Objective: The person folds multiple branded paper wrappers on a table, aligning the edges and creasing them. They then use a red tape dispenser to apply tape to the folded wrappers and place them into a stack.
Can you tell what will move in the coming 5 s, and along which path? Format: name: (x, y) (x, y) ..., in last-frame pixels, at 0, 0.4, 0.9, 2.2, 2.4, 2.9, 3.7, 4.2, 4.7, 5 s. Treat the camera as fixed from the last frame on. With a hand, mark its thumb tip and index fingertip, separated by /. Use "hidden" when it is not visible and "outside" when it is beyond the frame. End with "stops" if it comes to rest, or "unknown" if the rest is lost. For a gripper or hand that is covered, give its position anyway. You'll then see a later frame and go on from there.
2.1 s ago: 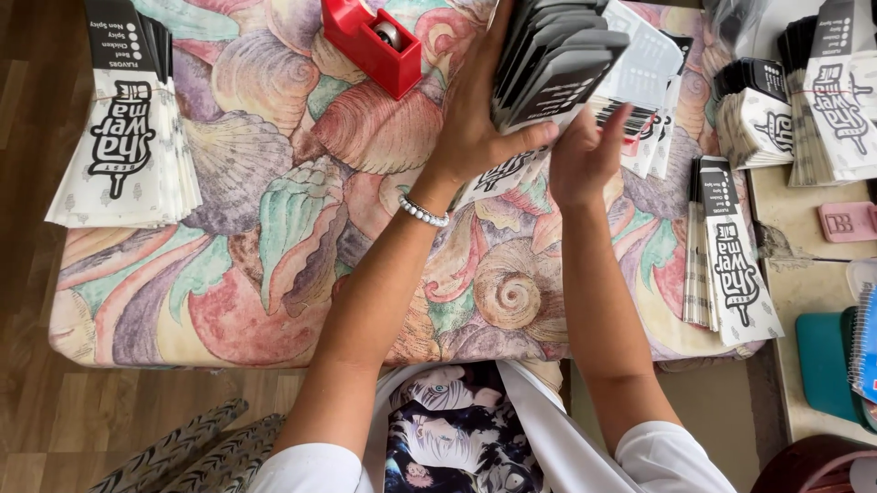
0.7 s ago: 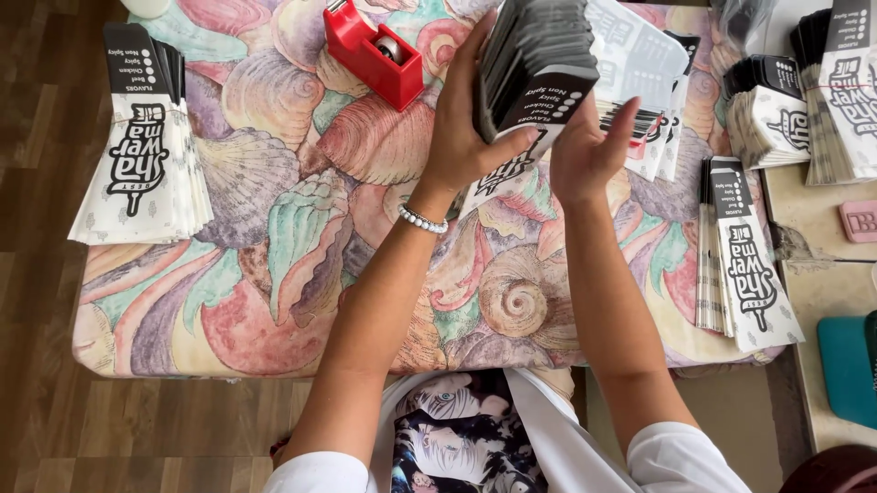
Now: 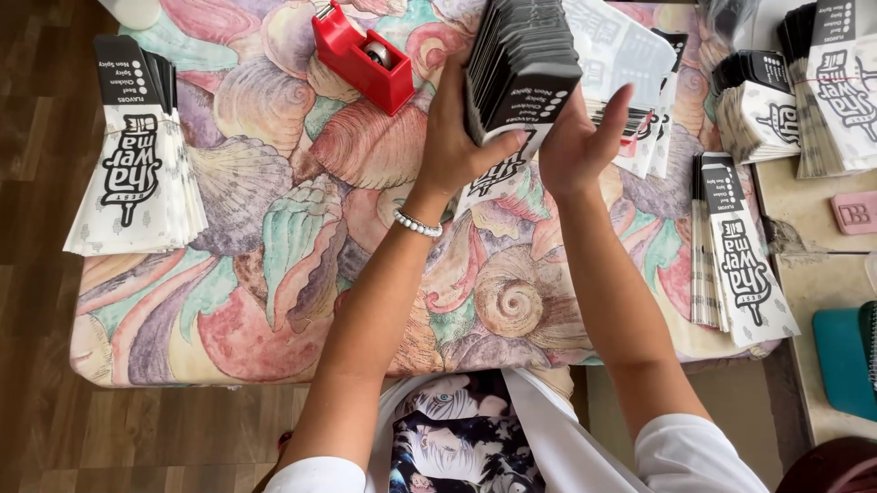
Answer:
stack of folded shawarma wrappers: (513, 110) (514, 115) (517, 115) (534, 201) (537, 201) (525, 199) (522, 198) (528, 201) stops
left hand: (526, 132)/(487, 59) (520, 145)/(475, 54) (523, 153)/(481, 66) (464, 236)/(488, 154) (455, 228)/(474, 170) (449, 221)/(464, 175) (447, 223)/(463, 181) (448, 230)/(463, 183) (447, 229)/(457, 186) (447, 228)/(454, 190)
right hand: (611, 92)/(517, 64) (586, 126)/(517, 94) (524, 163)/(534, 179) (548, 207)/(528, 162) (549, 259)/(535, 157) (554, 247)/(530, 154) (556, 261)/(548, 140) (589, 258)/(651, 169) (590, 233)/(634, 156) (516, 212)/(522, 176)

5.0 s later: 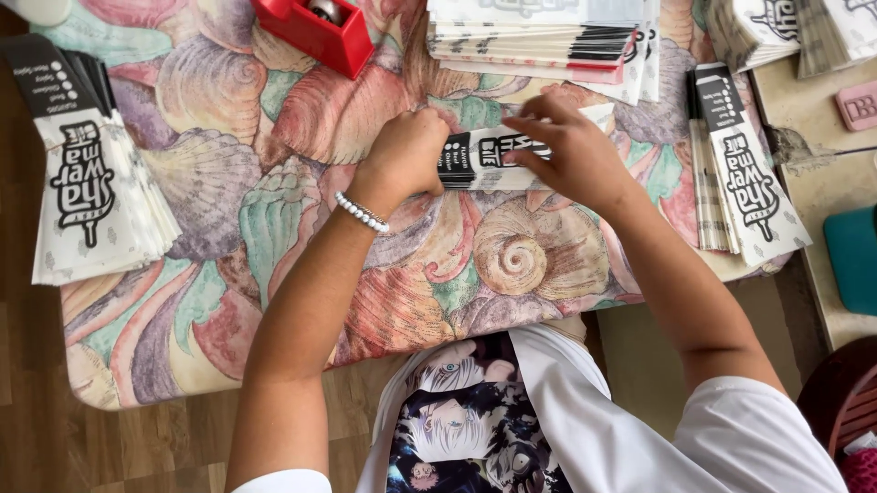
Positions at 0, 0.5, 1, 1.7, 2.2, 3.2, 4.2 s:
left hand: (433, 192)/(434, 149) (435, 191)/(436, 147) (468, 197)/(476, 151) (455, 193)/(454, 161) (456, 182)/(463, 147) (459, 189)/(461, 157) (500, 187)/(483, 155)
right hand: (504, 162)/(504, 121) (496, 187)/(498, 122) (493, 189)/(493, 129) (532, 200)/(501, 102) (552, 203)/(523, 98) (505, 190)/(489, 138) (561, 186)/(561, 182)

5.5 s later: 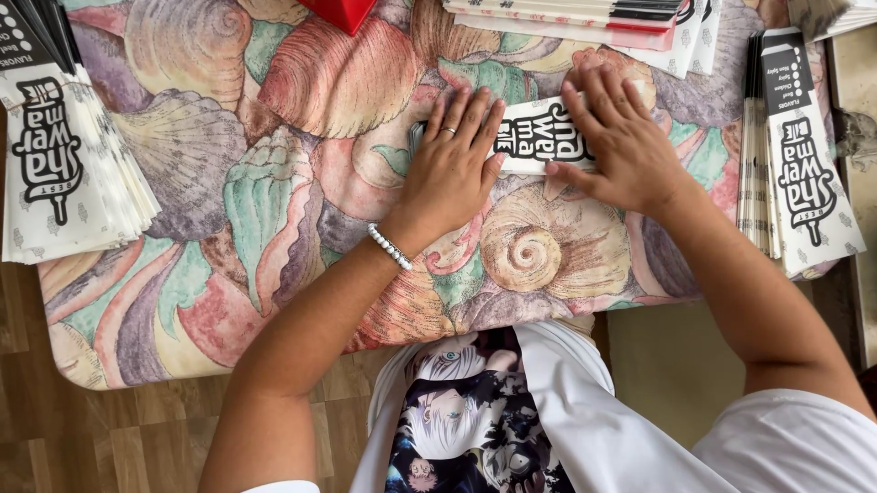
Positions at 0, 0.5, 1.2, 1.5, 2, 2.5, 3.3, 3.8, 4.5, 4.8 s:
stack of folded shawarma wrappers: (532, 137) (529, 137) (528, 135) (534, 137) (538, 139) (537, 136) (537, 138) (540, 136) (548, 149) (537, 88)
left hand: (505, 155)/(503, 100) (499, 159)/(508, 101) (504, 158)/(496, 99) (496, 160)/(494, 100) (498, 162)/(495, 101) (498, 162)/(497, 100) (497, 170)/(501, 123) (498, 141)/(503, 99) (521, 175)/(514, 153) (513, 134)/(490, 127)
right hand: (549, 168)/(562, 79) (556, 135)/(565, 60) (538, 162)/(549, 86) (537, 164)/(548, 86) (608, 162)/(627, 79) (532, 192)/(534, 126) (595, 204)/(592, 144) (594, 206)/(594, 145) (644, 183)/(666, 120) (584, 114)/(594, 53)

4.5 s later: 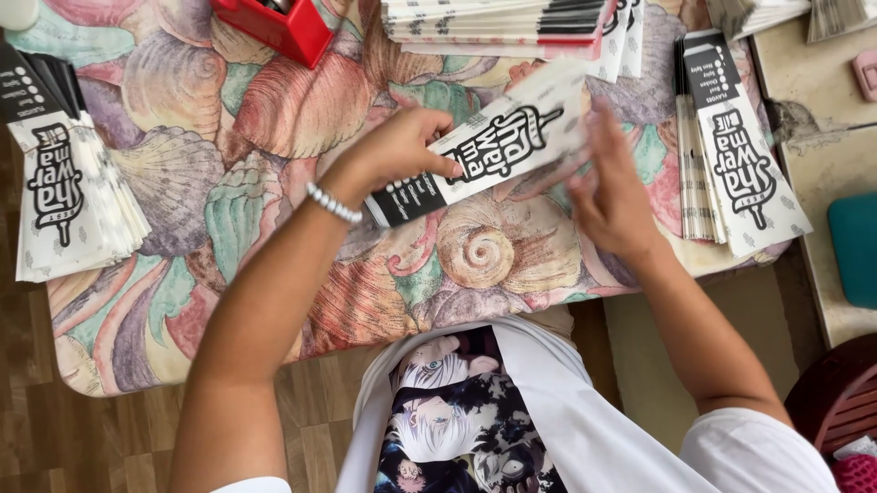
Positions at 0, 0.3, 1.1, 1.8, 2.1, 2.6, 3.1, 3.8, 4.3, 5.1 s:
stack of folded shawarma wrappers: (480, 153) (441, 98) (419, 157) (455, 169) (457, 169) (455, 171) (458, 169) (463, 168) stops
left hand: (457, 177)/(451, 159) (427, 139)/(409, 134) (300, 177)/(209, 115) (423, 220)/(418, 141) (423, 218)/(415, 142) (431, 229)/(414, 149) (463, 184)/(455, 132) (461, 213)/(435, 132) (451, 218)/(428, 138) (447, 218)/(442, 137)
right hand: (569, 177)/(579, 119) (507, 120)/(515, 66) (444, 144)/(421, 133) (519, 206)/(481, 120) (524, 197)/(485, 127) (455, 182)/(452, 128) (457, 183)/(451, 127) (510, 186)/(497, 125) (511, 188)/(498, 126) (504, 193)/(498, 132)

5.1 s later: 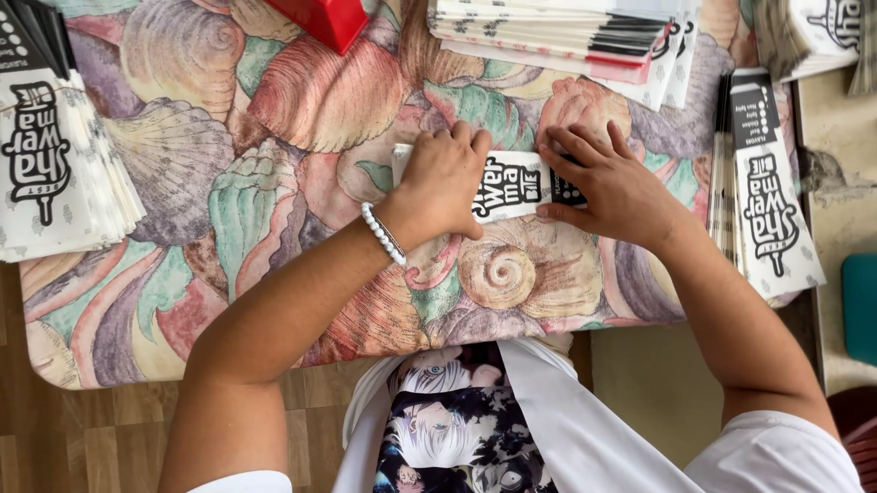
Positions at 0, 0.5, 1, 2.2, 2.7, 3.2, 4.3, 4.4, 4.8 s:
stack of folded shawarma wrappers: (502, 183) (502, 189) (284, 35) (202, 42) (224, 22) (234, 32) (228, 20) (225, 21) (209, 11)
red tape dispenser: (321, 15) (321, 15) hidden outside outside outside outside outside outside
left hand: (471, 233)/(476, 149) (456, 230)/(479, 159) (280, 91)/(216, 32) (191, 60)/(170, 26) (206, 36)/outside (185, 24)/(191, 6) (284, 84)/(243, 76) (284, 84)/(245, 77) (292, 86)/(250, 45)
right hand: (537, 217)/(537, 151) (518, 178)/(521, 173) (361, 68)/(360, 79) (294, 12)/outside outside (273, 17)/outside (253, 21)/outside (255, 27)/outside (263, 30)/outside

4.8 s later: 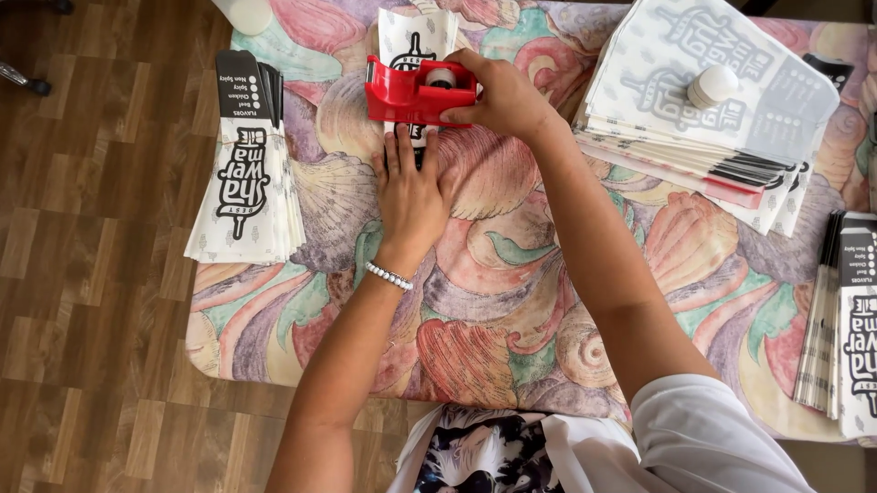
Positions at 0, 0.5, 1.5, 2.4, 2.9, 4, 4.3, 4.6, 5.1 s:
stack of folded shawarma wrappers: (414, 104) (427, 114) (442, 147) stops
red tape dispenser: (421, 92) (431, 104) (433, 119) stops
thinner stack of folded shawarma wrappers: (846, 322) (846, 322) (861, 342) outside (870, 337) (873, 339) outside outside outside
left hand: (453, 164)/(428, 127) (459, 180)/(441, 136) (639, 284)/(647, 251) (662, 294)/(650, 248) (598, 307)/(609, 273) (675, 390)/(714, 345) (671, 414)/(700, 372) (609, 346)/(620, 296) (596, 326)/(605, 281)
right hand: (444, 119)/(446, 74) (467, 139)/(507, 49) (817, 316)/outside outside (846, 327)/outside (838, 330)/outside (850, 328)/outside (843, 330)/outside outside

